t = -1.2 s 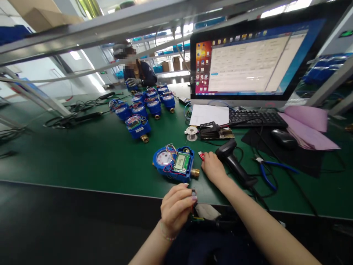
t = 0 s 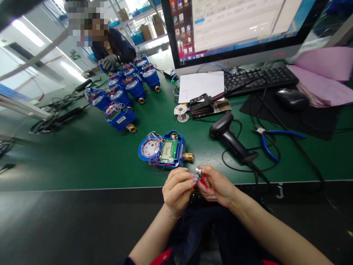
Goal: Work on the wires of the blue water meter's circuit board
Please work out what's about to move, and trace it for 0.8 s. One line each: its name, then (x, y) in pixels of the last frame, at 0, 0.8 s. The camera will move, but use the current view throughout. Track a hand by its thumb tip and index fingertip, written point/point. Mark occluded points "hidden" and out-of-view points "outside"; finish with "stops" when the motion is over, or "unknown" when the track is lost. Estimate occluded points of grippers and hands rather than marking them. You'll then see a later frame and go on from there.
red lighter: (204, 179) (208, 162)
right hand: (198, 165)/(206, 189) (205, 155)/(197, 160)

